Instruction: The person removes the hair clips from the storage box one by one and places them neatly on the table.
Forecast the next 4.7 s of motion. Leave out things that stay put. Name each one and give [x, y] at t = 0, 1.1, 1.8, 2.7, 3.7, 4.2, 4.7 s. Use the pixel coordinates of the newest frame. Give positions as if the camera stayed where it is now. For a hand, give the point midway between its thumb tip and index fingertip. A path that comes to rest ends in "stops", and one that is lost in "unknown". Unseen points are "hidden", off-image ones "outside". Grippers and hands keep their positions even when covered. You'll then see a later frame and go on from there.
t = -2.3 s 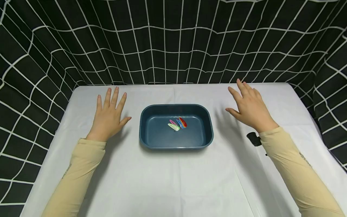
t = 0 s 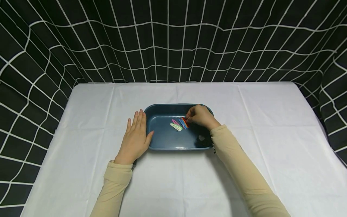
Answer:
red hair clip: [185, 121] [185, 122] [185, 121] [185, 121] [196, 111] [203, 111] [214, 112]
right hand: [193, 119] [194, 123] [194, 123] [194, 122] [202, 113] [208, 112] [218, 113]

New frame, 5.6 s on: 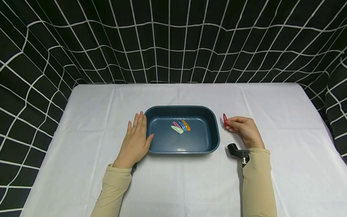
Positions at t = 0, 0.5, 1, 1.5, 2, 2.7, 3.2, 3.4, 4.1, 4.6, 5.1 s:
right hand: [229, 120] [225, 121] [226, 122] [228, 122] [228, 121] [231, 120] [234, 116] [234, 114] [222, 113] [209, 112] [198, 112]

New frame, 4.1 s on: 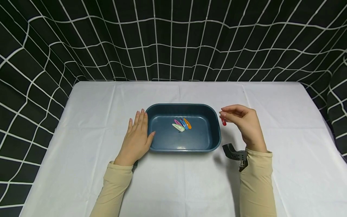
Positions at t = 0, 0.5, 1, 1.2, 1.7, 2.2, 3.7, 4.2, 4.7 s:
orange hair clip: [188, 124] [188, 124] [188, 124] [188, 124] [188, 124] [188, 124] [187, 122] [186, 120] [187, 115]
right hand: [224, 112] [211, 111] [200, 110] [198, 110] [195, 113] [195, 117] [196, 124] [196, 122] [195, 118]

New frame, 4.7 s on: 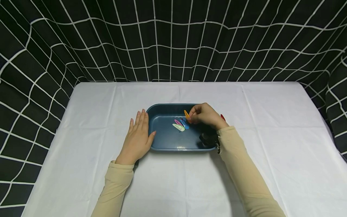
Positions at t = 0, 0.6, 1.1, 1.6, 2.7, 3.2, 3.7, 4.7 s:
orange hair clip: [187, 115] [189, 114] [192, 112] [195, 111] [205, 109] [218, 107] [224, 107] [232, 110]
right hand: [196, 118] [196, 116] [198, 114] [202, 112] [210, 111] [221, 109] [227, 109] [235, 112]

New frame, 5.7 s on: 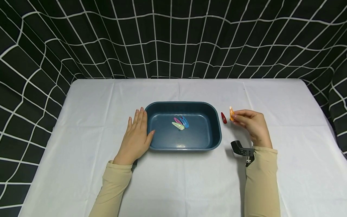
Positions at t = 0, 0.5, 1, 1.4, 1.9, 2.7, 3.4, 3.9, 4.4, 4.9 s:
right hand: [234, 115] [233, 116] [232, 117] [232, 118] [232, 118] [233, 118] [234, 116] [237, 114] [236, 109] [234, 107]

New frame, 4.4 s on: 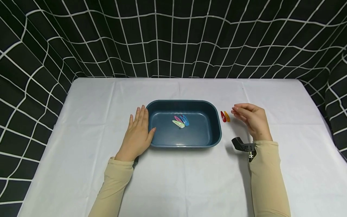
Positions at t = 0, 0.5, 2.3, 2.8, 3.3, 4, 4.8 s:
right hand: [236, 107] [234, 105] [200, 105] [195, 107] [193, 110] [194, 117] [194, 121]

